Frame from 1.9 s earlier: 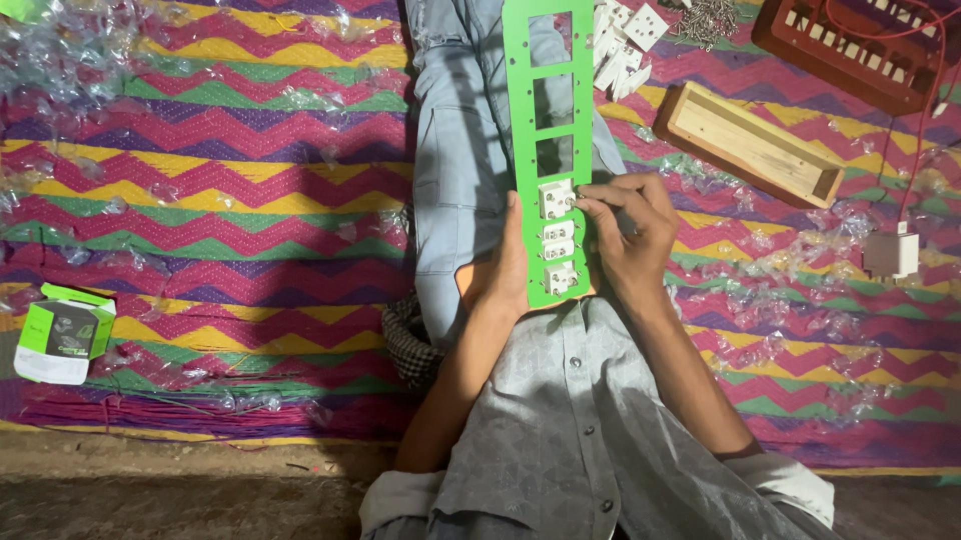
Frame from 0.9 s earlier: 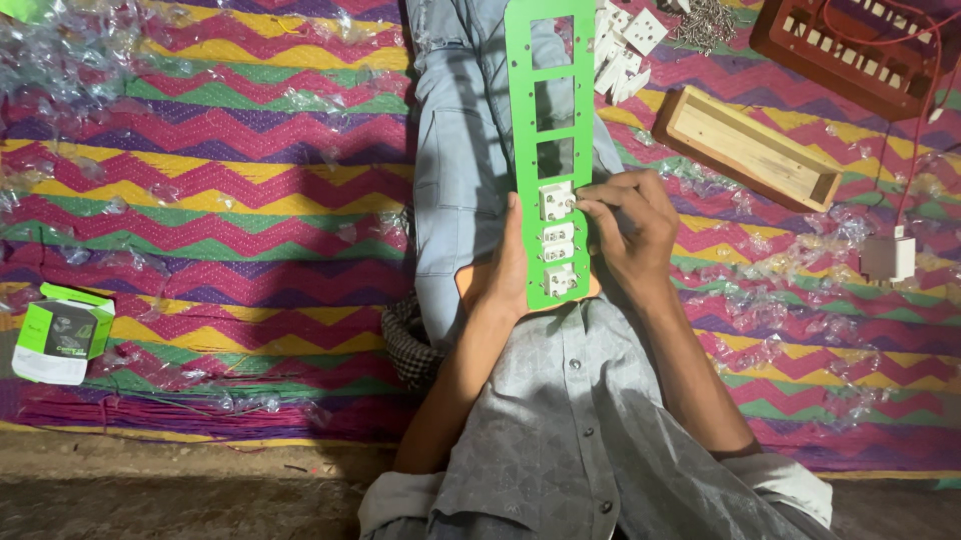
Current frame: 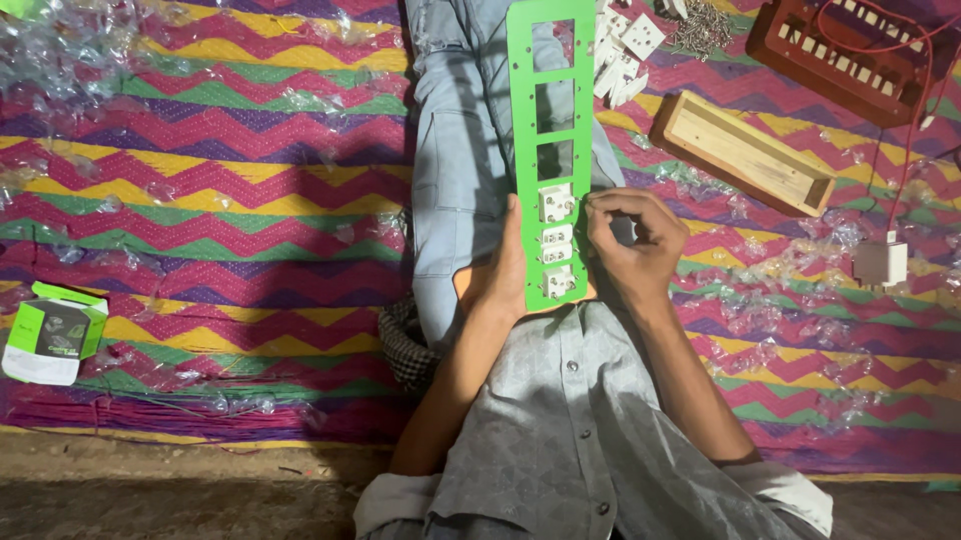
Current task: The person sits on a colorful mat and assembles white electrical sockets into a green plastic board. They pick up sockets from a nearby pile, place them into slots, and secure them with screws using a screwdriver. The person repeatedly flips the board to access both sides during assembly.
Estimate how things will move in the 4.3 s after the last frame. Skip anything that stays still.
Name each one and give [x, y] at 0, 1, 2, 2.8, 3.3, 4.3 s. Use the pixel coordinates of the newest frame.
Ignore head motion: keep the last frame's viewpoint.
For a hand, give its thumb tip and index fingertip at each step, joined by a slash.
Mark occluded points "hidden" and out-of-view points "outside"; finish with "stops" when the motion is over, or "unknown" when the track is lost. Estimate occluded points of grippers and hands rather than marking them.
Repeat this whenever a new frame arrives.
green plastic socket board: [554, 156] [554, 155] [530, 162] [530, 159] [529, 163] [536, 155]
left hand: [507, 197]/[581, 205] [508, 198]/[575, 204] [492, 191]/[562, 195] [491, 186]/[556, 181] stops
right hand: [593, 209]/[597, 199] [580, 206]/[586, 193] [556, 222]/[569, 194] [553, 215]/[563, 184] stops

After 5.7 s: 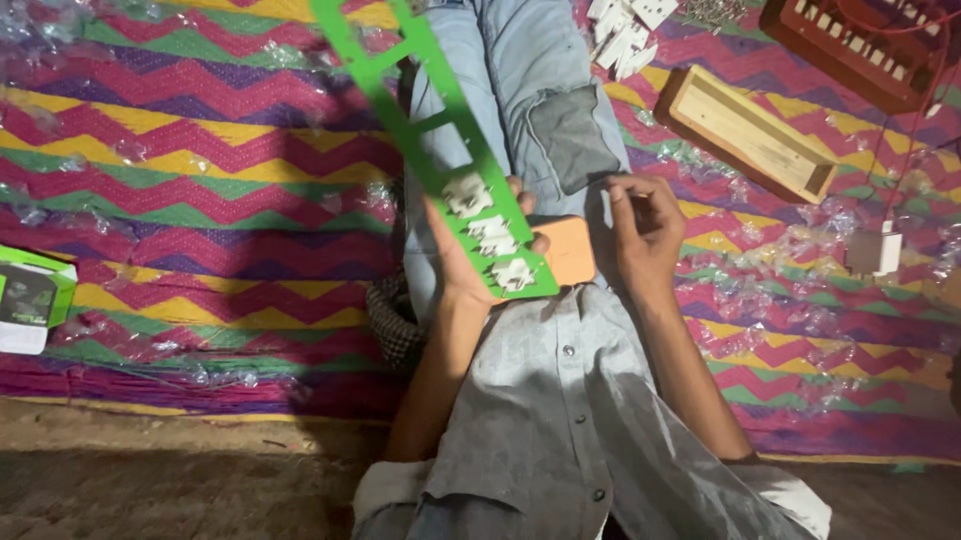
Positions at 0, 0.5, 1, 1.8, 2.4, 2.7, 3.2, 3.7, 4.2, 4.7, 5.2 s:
green plastic socket board: [443, 147] [331, 173] [347, 165] [458, 153] [526, 153] stops
left hand: [422, 194]/[497, 182] [339, 238]/[403, 208] [344, 233]/[425, 212] [422, 188]/[491, 184] [484, 165]/[566, 190] [485, 165]/[562, 183] [486, 168]/[561, 179] [492, 172]/[550, 182] [490, 185]/[547, 200] [487, 169]/[536, 171] [494, 167]/[546, 172]
right hand: [617, 189]/[615, 184] [601, 264]/[595, 239] [594, 265]/[592, 249] [588, 246]/[592, 231] [586, 231]/[598, 215] [606, 194]/[616, 199] [583, 183]/[587, 171] [579, 193]/[580, 176] [582, 210]/[577, 199] [570, 191]/[572, 171] [571, 193]/[570, 173]

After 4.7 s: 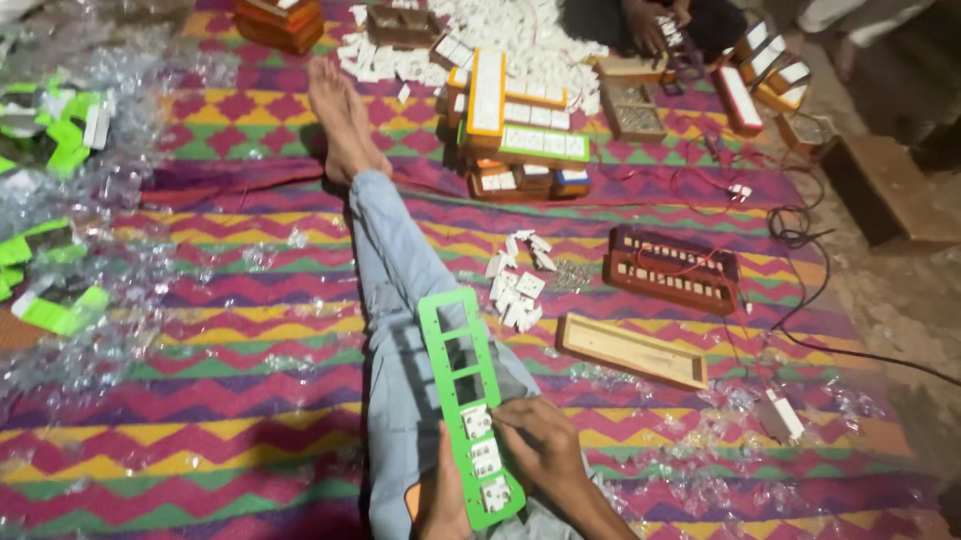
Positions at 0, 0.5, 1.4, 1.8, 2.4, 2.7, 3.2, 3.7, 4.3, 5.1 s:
green plastic socket board: [471, 405] [474, 404] [490, 406] [464, 413] [474, 400] [474, 367] [437, 356] [439, 360] [442, 358] [443, 375]
left hand: [442, 426]/[483, 419] [447, 423]/[489, 418] [453, 431]/[511, 429] [438, 443]/[487, 442] [446, 424]/[497, 412] [446, 389]/[484, 377] [411, 376]/[445, 356] [414, 376]/[453, 365] [418, 386]/[449, 374] [419, 399]/[455, 388]
right hand: [501, 428]/[497, 412] [504, 429]/[497, 413] [508, 429]/[499, 418] [491, 436]/[485, 426] [503, 422]/[502, 411] [502, 393]/[506, 382] [465, 368]/[466, 359] [466, 371]/[467, 362] [476, 377]/[475, 367] [476, 393]/[478, 384]

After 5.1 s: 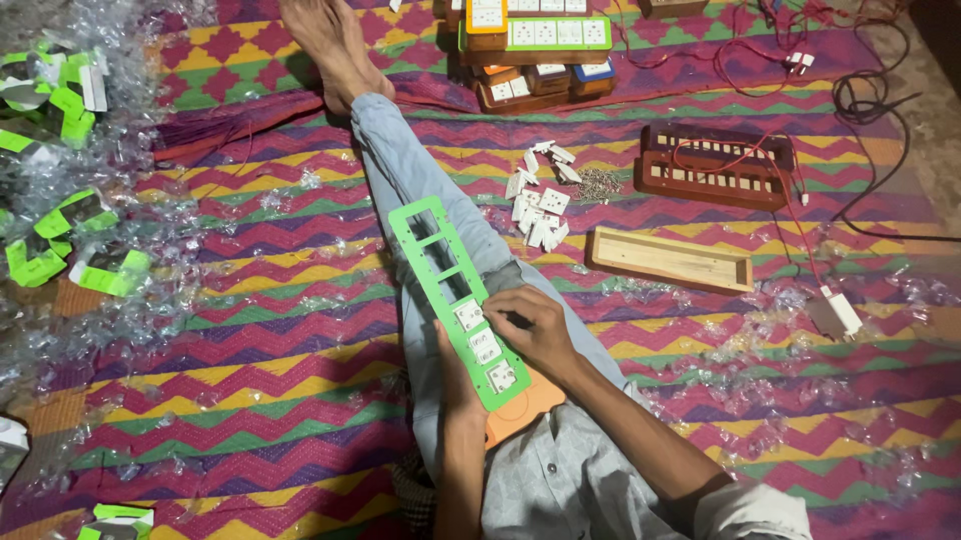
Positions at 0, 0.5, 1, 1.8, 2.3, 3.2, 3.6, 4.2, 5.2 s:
green plastic socket board: [461, 300] [463, 299] [471, 298] [465, 300] [465, 301] [480, 296] stops
left hand: [440, 325]/[474, 311] [442, 323]/[479, 309] [444, 321]/[494, 312] [439, 329]/[480, 308] [446, 334]/[484, 318] [455, 331]/[499, 319] [457, 333]/[495, 325] [451, 324]/[495, 316] [455, 323]/[494, 305]
right hand: [490, 315]/[491, 306] [493, 314]/[488, 301] [501, 311]/[499, 305] [496, 331]/[489, 309] [498, 334]/[492, 319] [507, 324]/[502, 312] [506, 325]/[507, 313] [509, 320]/[508, 311] [500, 305]/[515, 317]

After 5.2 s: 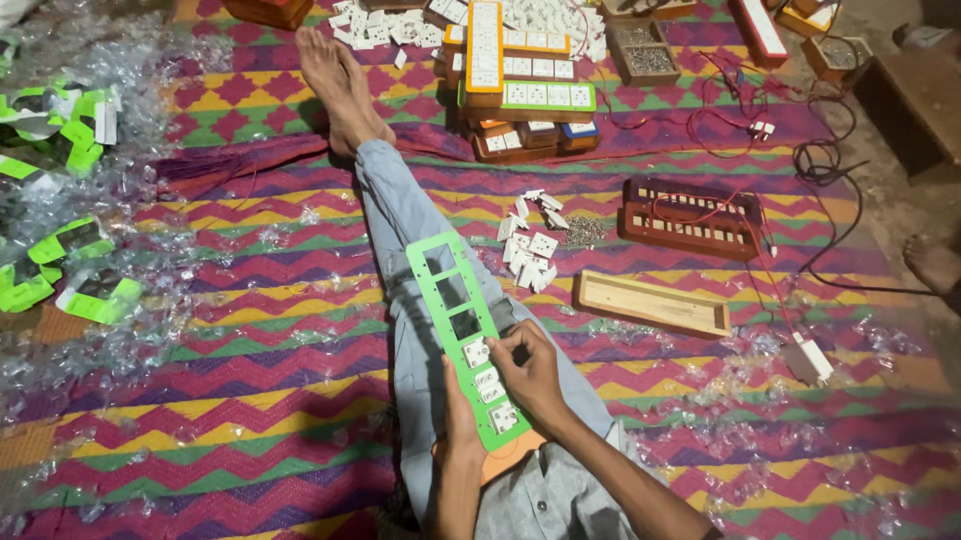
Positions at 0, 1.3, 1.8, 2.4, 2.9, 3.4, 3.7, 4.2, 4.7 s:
left hand: [444, 362]/[482, 345] [444, 363]/[480, 352] [441, 363]/[475, 348] [448, 367]/[483, 354] [448, 371]/[492, 356] [431, 384]/[500, 365] [435, 385]/[500, 366] [448, 375]/[501, 359] [452, 369]/[502, 352]
right hand: [489, 344]/[503, 356] [498, 349]/[498, 342] [491, 355]/[486, 341] [501, 354]/[498, 350] [566, 291]/[567, 288] [596, 241]/[598, 239] [591, 250]/[594, 254] [593, 237]/[601, 247] [544, 320]/[545, 316]

